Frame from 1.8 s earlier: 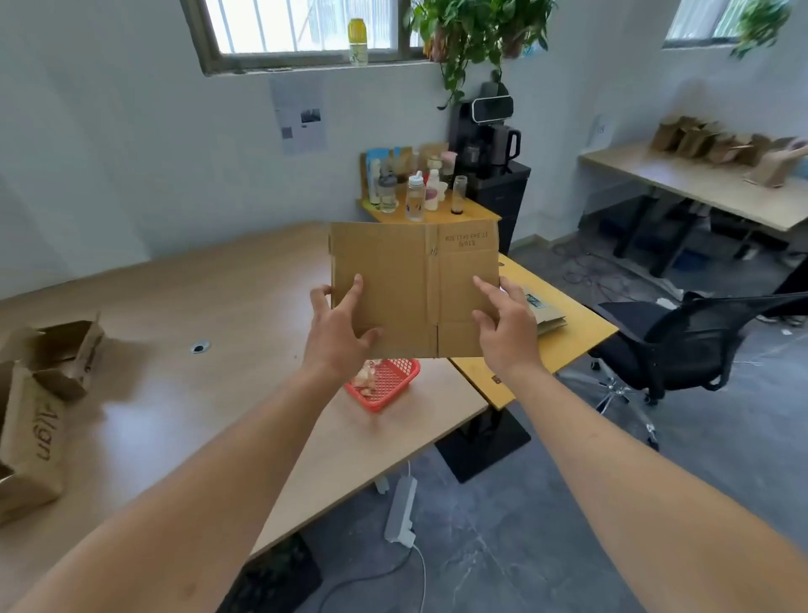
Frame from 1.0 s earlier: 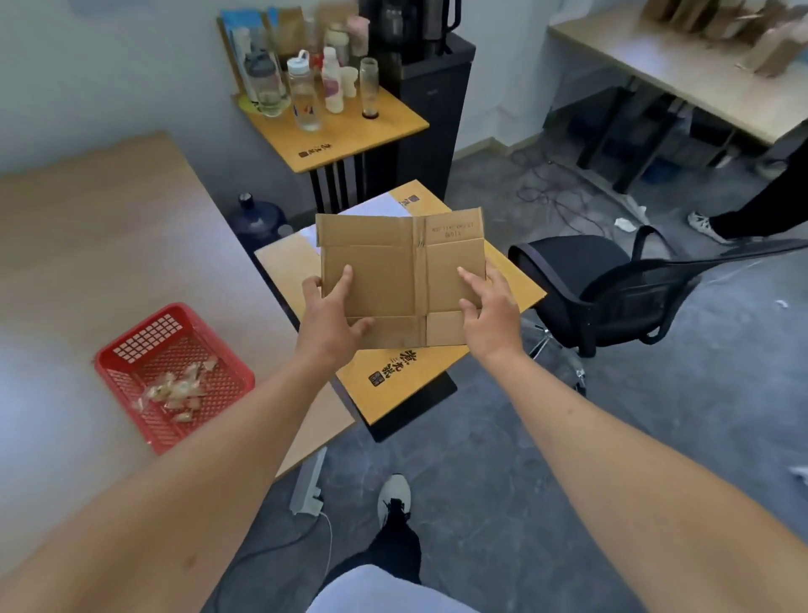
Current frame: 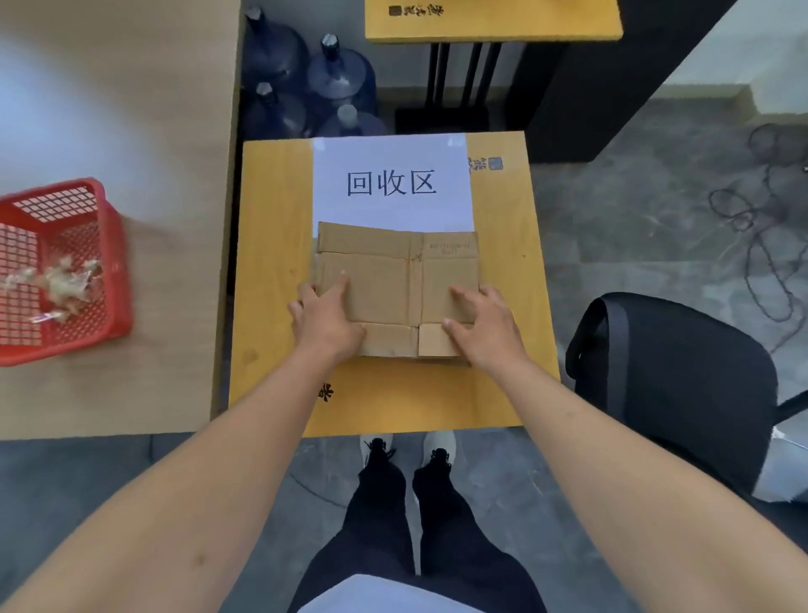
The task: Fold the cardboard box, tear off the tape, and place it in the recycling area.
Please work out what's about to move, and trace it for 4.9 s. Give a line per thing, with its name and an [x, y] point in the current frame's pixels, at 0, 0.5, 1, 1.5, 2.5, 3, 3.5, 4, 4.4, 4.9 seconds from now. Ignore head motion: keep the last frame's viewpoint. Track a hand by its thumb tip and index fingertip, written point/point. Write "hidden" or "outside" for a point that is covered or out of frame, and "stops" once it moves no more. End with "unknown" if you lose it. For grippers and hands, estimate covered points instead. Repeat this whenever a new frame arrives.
left hand: [359, 325]/[342, 273] [364, 317]/[380, 285] [363, 312]/[379, 274] [293, 288]/[279, 229] outside outside outside outside outside outside
right hand: [448, 319]/[455, 286] [428, 316]/[408, 280] [404, 298]/[406, 274] [312, 275]/[329, 220] outside outside outside outside outside outside

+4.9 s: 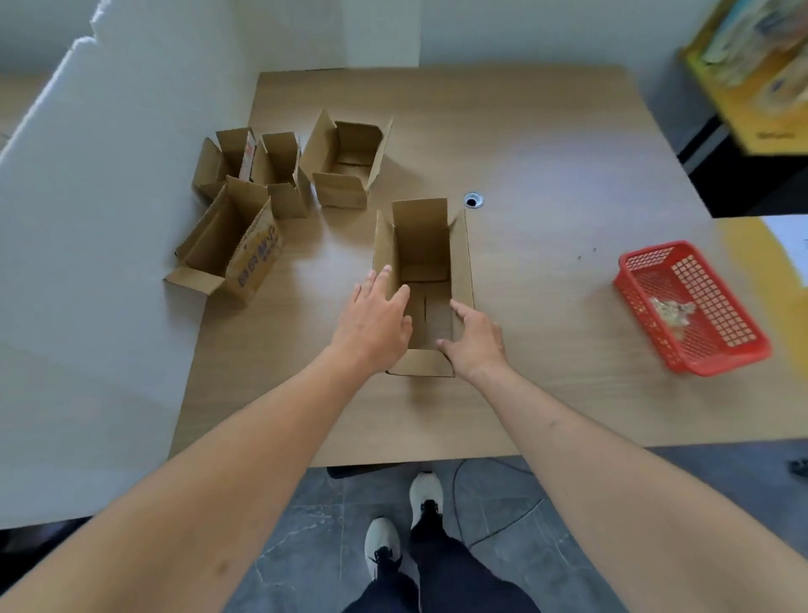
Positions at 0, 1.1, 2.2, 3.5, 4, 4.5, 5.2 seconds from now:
long cardboard box printed Algn: [423, 286] [505, 307] [462, 348] [463, 340] stops
left hand: [408, 315]/[403, 284] [524, 392]/[500, 329] [527, 347]/[526, 318] [536, 343]/[521, 308] [560, 340]/[531, 321] [550, 339]/[522, 307] [549, 338]/[520, 306]
right hand: [437, 341]/[454, 298] [539, 392]/[538, 375] [578, 371]/[561, 363] [566, 345]/[557, 327] [560, 339]/[557, 344] [571, 323]/[572, 327] [554, 340]/[550, 337]

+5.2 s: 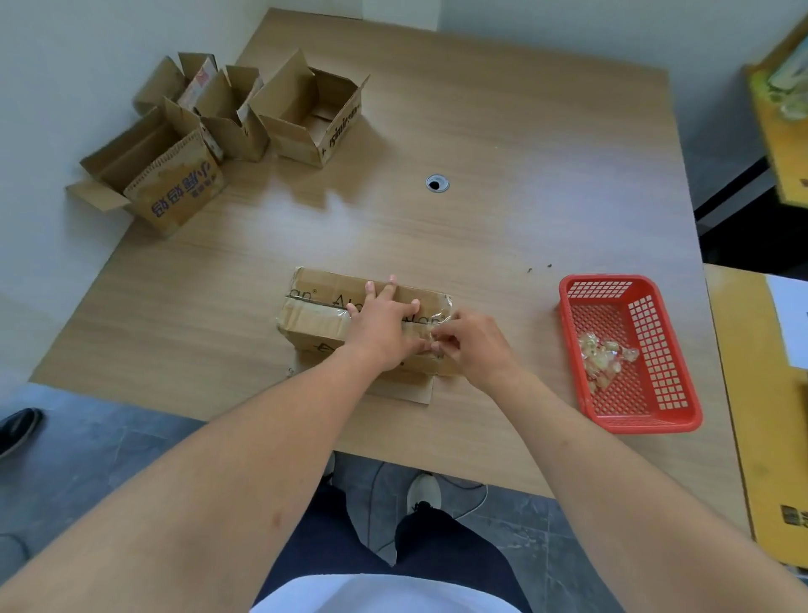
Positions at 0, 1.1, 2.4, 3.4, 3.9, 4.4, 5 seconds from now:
right hand: [438, 345]/[436, 342] [449, 340]/[436, 339] [447, 337]/[444, 338] [458, 314]/[455, 314] [441, 331]/[444, 312] [452, 311]/[451, 318] [439, 311]/[440, 309]

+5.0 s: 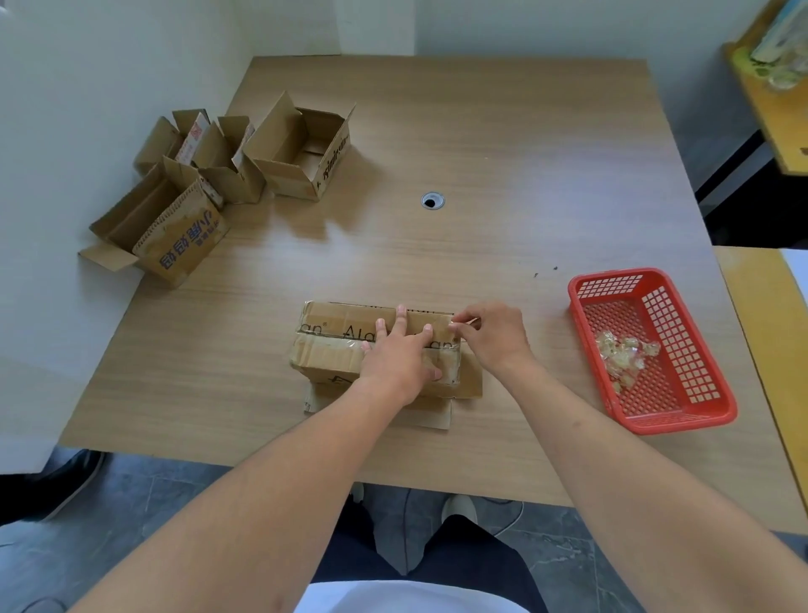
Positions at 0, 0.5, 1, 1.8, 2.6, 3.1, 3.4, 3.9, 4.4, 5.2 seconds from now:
long cardboard box printed Algn: [379, 354] [384, 345] [392, 341] [395, 335] [472, 324] [478, 328] [463, 348] [437, 339] [442, 335] [446, 338]
scrap of clear tape: [454, 325] [461, 317] [453, 316] [470, 305] [619, 342] hidden hidden hidden hidden hidden
left hand: [438, 373]/[431, 325] [437, 377]/[436, 312] [437, 374]/[438, 312] [445, 364]/[445, 303] [530, 350]/[528, 307] [523, 331]/[531, 304] [469, 332]/[484, 305] [442, 326]/[431, 290] [463, 325]/[461, 287] [496, 359]/[517, 335]
right hand: [451, 329]/[451, 327] [463, 322]/[465, 321] [456, 319]/[453, 318] [468, 313]/[470, 296] [641, 343]/[633, 338] [535, 341]/[544, 327] [520, 316]/[528, 307] [464, 320]/[465, 308] [517, 349]/[511, 340] [534, 344]/[534, 339]

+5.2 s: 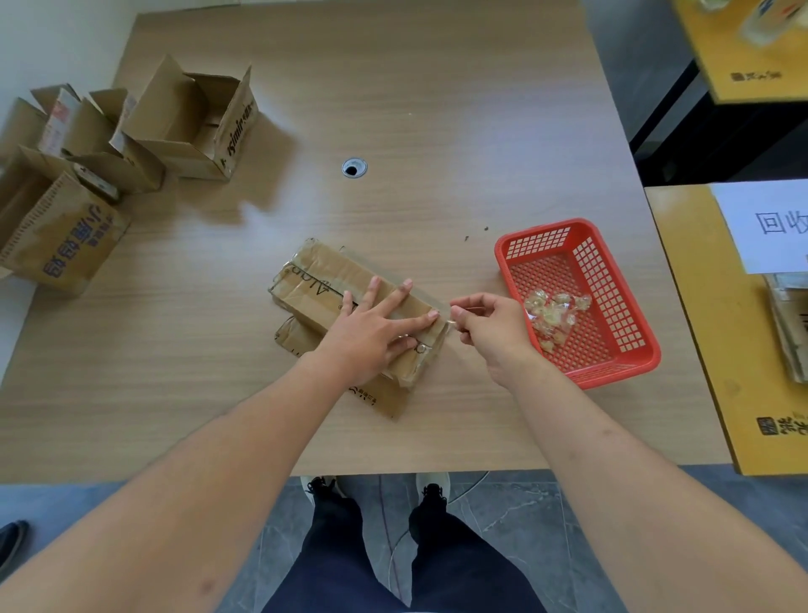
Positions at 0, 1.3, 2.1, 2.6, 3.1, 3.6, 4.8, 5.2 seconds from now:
long cardboard box printed Algn: [360, 321] [340, 328] [349, 340] [355, 343] stops
left hand: [415, 337]/[436, 309] [432, 357]/[432, 305] [431, 356]/[431, 302] [433, 349]/[426, 302] [434, 352]/[426, 303] [431, 358]/[428, 314] stops
right hand: [455, 315]/[454, 310] [447, 337]/[450, 342] [448, 321]/[448, 324] [460, 338]/[461, 341] [457, 326]/[458, 328] [438, 323]/[447, 323] [447, 337]/[445, 333] [439, 341]/[434, 333]

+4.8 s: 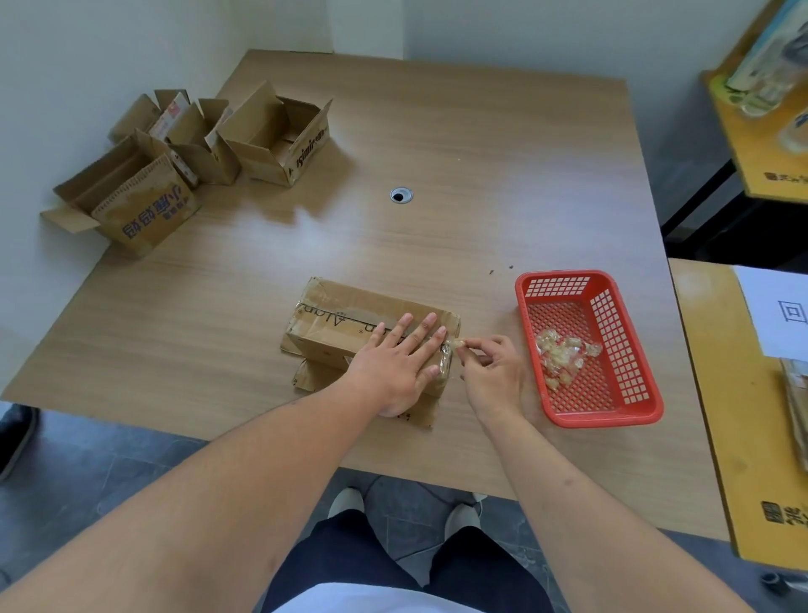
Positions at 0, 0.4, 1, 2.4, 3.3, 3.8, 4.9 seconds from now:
long cardboard box printed Algn: [371, 341] [371, 342] [373, 343] [371, 346] [359, 348] [356, 344] [351, 335]
crumpled strip of clear tape: [453, 346] [447, 349] [448, 350] [452, 348] [443, 335] [439, 343] [430, 331]
left hand: [439, 363]/[442, 326] [438, 363]/[443, 326] [435, 365]/[442, 329] [443, 358]/[442, 321] [429, 358]/[426, 320] [428, 356]/[426, 319] [420, 359]/[422, 319]
right hand: [457, 348]/[456, 343] [449, 350]/[446, 342] [455, 356]/[449, 349] [458, 355]/[458, 351] [458, 329]/[461, 335] [445, 358]/[441, 350] [449, 325]/[435, 335]

